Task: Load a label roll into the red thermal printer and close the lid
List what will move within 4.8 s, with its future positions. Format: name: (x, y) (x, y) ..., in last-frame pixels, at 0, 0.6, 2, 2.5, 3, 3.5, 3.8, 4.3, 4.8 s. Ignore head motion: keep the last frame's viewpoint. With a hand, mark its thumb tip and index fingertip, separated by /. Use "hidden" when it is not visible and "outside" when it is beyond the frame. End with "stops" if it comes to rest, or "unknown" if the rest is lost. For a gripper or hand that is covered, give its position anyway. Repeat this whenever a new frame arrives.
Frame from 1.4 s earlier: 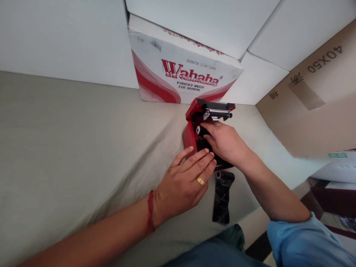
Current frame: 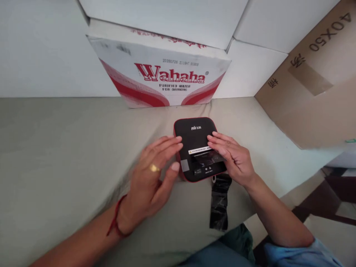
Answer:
black label roll with white core: hidden hidden (200, 142) (206, 143) (240, 158) (241, 163) stops
black label roll with white core: (222, 179) (222, 179) (222, 179) (222, 179) (222, 179) (233, 198) (218, 141) (196, 136) (193, 150)
left hand: (175, 163)/(185, 148) (176, 158)/(168, 128) (173, 150)/(176, 141) (175, 152)/(176, 151) (174, 155)/(176, 154) (174, 155)/(176, 157) (174, 157)/(175, 158) (174, 158)/(175, 159) (172, 154)/(176, 152)
right hand: (219, 150)/(204, 144) (231, 175)/(207, 164) (205, 140)/(195, 138) (211, 149)/(203, 141) (239, 155)/(238, 152) (238, 201)/(224, 192) (224, 146)/(213, 134) (203, 137)/(196, 133) (203, 138)/(196, 137)

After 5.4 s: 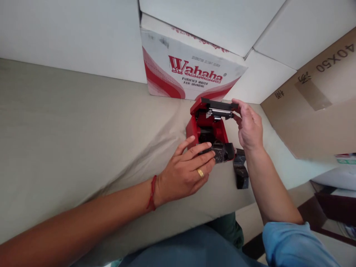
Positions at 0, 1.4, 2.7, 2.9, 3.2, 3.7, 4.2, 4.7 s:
black label roll with white core: (206, 135) (206, 135) (206, 135) (206, 135) (206, 135) (211, 135) (227, 167) (225, 172)
left hand: (206, 170)/(221, 166) (193, 125)/(196, 117) (195, 151)/(190, 124) (195, 151)/(190, 124) (195, 150)/(190, 124) (192, 146)/(189, 124) (190, 144)/(190, 125) (194, 146)/(190, 125)
right hand: (242, 105)/(229, 100) (238, 136)/(224, 125) (250, 154)/(229, 144) (267, 141)/(243, 136) (217, 139)/(205, 139) (213, 142)/(209, 134) (231, 162)/(228, 162) (239, 157)/(232, 150)

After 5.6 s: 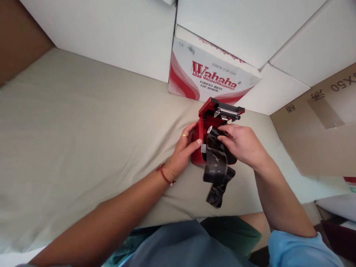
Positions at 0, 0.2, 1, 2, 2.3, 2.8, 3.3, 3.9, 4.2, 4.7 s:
red and black thermal printer: (215, 133) (215, 134) (216, 135) (217, 139) (217, 140) (215, 141) (215, 141) (217, 135) stops
black label roll with white core: (217, 134) (215, 132) (213, 137) (213, 137) (213, 137) (213, 137) (213, 137) (215, 136) (213, 137) (263, 149)
left hand: (202, 141)/(199, 124) (206, 154)/(205, 132) (215, 173)/(219, 162) (203, 150)/(213, 133) (199, 145)/(215, 137) (200, 145)/(192, 117) (201, 146)/(197, 119) (204, 147)/(200, 124) stops
right hand: (220, 136)/(214, 132) (218, 132)/(213, 129) (260, 105)/(251, 106) (239, 147)/(227, 143) (239, 148)/(226, 144) (242, 167)/(226, 158) (239, 167)/(225, 160) (221, 134)/(212, 130) (216, 137)/(213, 132) (262, 147)/(257, 144)

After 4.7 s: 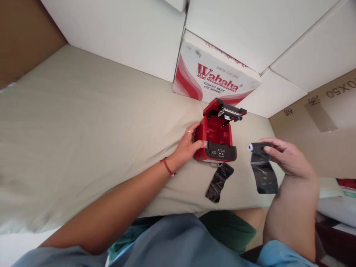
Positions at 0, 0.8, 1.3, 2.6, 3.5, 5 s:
black label roll with white core: (260, 148) (239, 168) stops
black label roll with white core: (226, 169) (234, 178) (219, 129) hidden hidden (244, 168)
left hand: (204, 143)/(202, 123) (203, 143)/(202, 124) (213, 165)/(220, 143) (211, 164)/(229, 156) (203, 142)/(199, 113) (201, 142)/(201, 123)
right hand: (260, 146)/(255, 144) (236, 182)/(229, 172) (221, 131)/(215, 124) (237, 145)/(224, 140) (236, 159)/(223, 154) (245, 175)/(241, 171)

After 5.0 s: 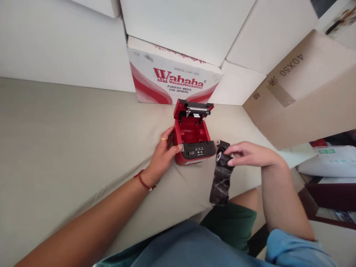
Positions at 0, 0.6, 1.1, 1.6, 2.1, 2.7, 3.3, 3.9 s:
black label roll with white core: (223, 145) (227, 147) (197, 127) (193, 134) (191, 135) (191, 135) hidden hidden
black label roll with white core: (225, 159) (209, 168) stops
left hand: (179, 146)/(175, 127) (180, 146)/(176, 127) (186, 164)/(183, 138) (192, 164)/(198, 148) (195, 162)/(203, 150) (190, 163)/(200, 157) (175, 145)/(188, 134) (180, 145)/(168, 118)
right hand: (227, 165)/(224, 163) (225, 150)/(222, 145) (197, 136)/(194, 129) (196, 132)/(187, 129) (221, 100)/(217, 105) (222, 108)/(205, 114) (214, 138)/(203, 134) (217, 155)/(202, 152)

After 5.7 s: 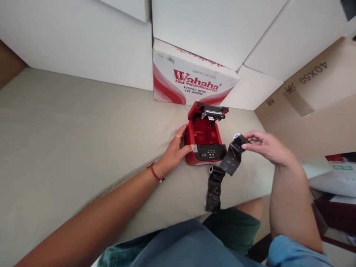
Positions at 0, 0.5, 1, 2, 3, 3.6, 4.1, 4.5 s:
red and black thermal printer: hidden hidden (204, 135) (205, 134) (208, 142) (207, 141) (205, 138) (205, 138)
black label roll with white core: (241, 140) (235, 161) stops
black label roll with white core: (217, 171) (216, 171) (221, 133) (203, 137) stops
right hand: (239, 146)/(240, 141) (216, 174)/(210, 166) (220, 137)/(215, 130) (230, 104)/(225, 101) (224, 143)/(212, 141) (224, 166)/(213, 159) (219, 138)/(212, 140) (207, 140)/(200, 136)

